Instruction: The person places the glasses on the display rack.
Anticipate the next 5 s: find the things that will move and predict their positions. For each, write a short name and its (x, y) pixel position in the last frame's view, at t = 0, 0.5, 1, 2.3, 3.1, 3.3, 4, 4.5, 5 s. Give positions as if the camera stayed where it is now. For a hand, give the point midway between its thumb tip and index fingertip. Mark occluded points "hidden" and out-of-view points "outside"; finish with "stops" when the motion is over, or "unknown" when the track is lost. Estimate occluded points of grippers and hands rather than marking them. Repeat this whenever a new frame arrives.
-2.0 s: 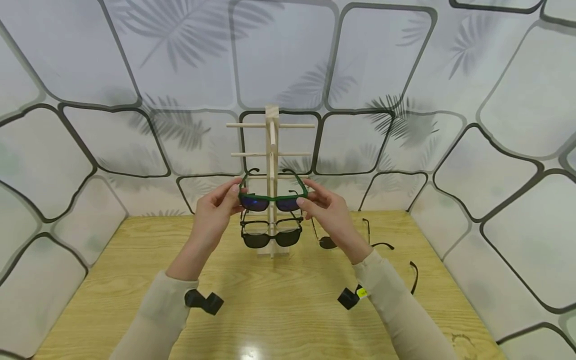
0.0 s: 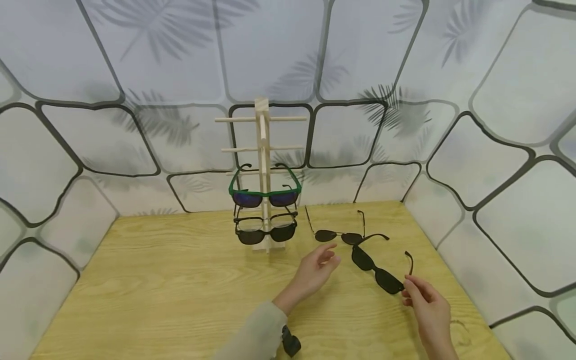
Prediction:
black thick-framed sunglasses: (376, 268) (376, 269) (377, 268) (377, 268) (374, 255) (372, 250) (361, 228) (351, 213) (336, 202)
left hand: (338, 249) (352, 242) (362, 244) (358, 246) (349, 235) (345, 230) (330, 212) (316, 198) (296, 187)
right hand: (403, 276) (404, 282) (404, 283) (407, 274) (409, 254) (409, 247) (403, 222) (395, 207) (380, 192)

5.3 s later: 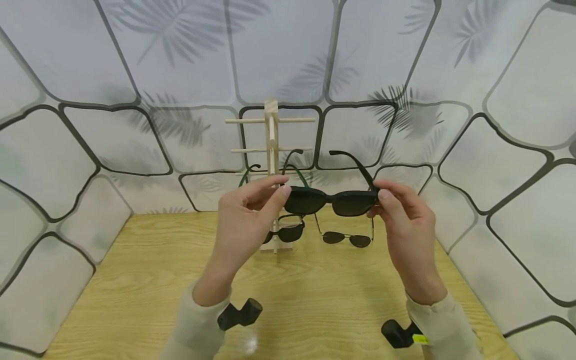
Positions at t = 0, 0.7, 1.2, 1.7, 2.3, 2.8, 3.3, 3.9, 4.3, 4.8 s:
black thick-framed sunglasses: (329, 199) (303, 195) (289, 191) (282, 187) (276, 178) (275, 177) (274, 172) (274, 170) stops
left hand: (289, 186) (258, 186) (245, 182) (239, 176) (233, 167) (234, 165) (236, 159) (238, 157) stops
right hand: (376, 187) (348, 180) (334, 175) (326, 171) (319, 164) (316, 163) (314, 159) (313, 157) stops

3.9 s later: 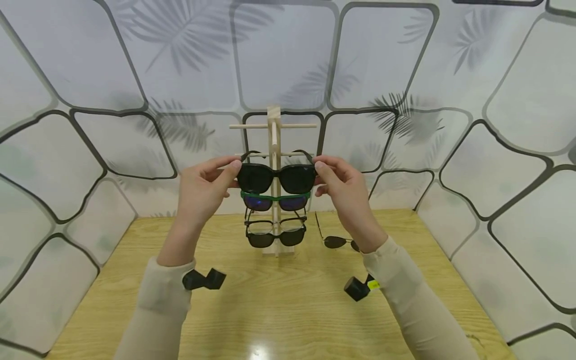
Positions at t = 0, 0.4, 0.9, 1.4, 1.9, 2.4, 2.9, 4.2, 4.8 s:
left hand: (241, 161) (240, 159) (240, 158) (240, 158) (237, 156) (232, 189) (270, 238) (330, 246) (328, 241)
right hand: (315, 162) (313, 161) (312, 159) (312, 159) (315, 158) (337, 184) (349, 215) (373, 236) (372, 237)

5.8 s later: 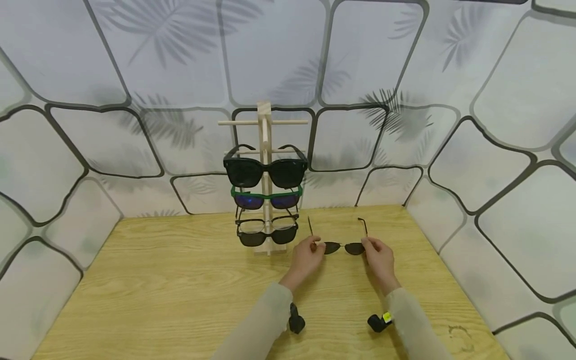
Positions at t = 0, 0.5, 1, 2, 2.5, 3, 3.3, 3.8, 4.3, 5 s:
thin metal aviator sunglasses: (342, 246) (348, 247) (357, 241) (370, 225) (372, 218) (372, 210) (369, 205) (365, 194) (354, 181) (322, 168)
left hand: (323, 239) (326, 241) (335, 234) (344, 215) (343, 209) (340, 202) (337, 196) (330, 184) (315, 171) (280, 158)
right hand: (363, 238) (369, 238) (381, 231) (397, 213) (401, 206) (404, 198) (403, 192) (400, 179) (390, 165) (362, 152)

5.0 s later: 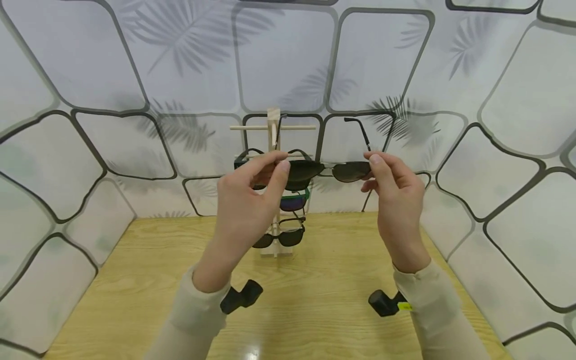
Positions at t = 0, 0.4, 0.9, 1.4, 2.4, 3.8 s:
thin metal aviator sunglasses: (328, 169) (307, 162) (290, 157) (284, 153) (277, 145) (275, 144)
left hand: (288, 161) (265, 155) (250, 150) (241, 146) (236, 138) (236, 134)
right hand: (368, 156) (345, 154) (331, 148) (324, 147) (318, 141) (313, 140)

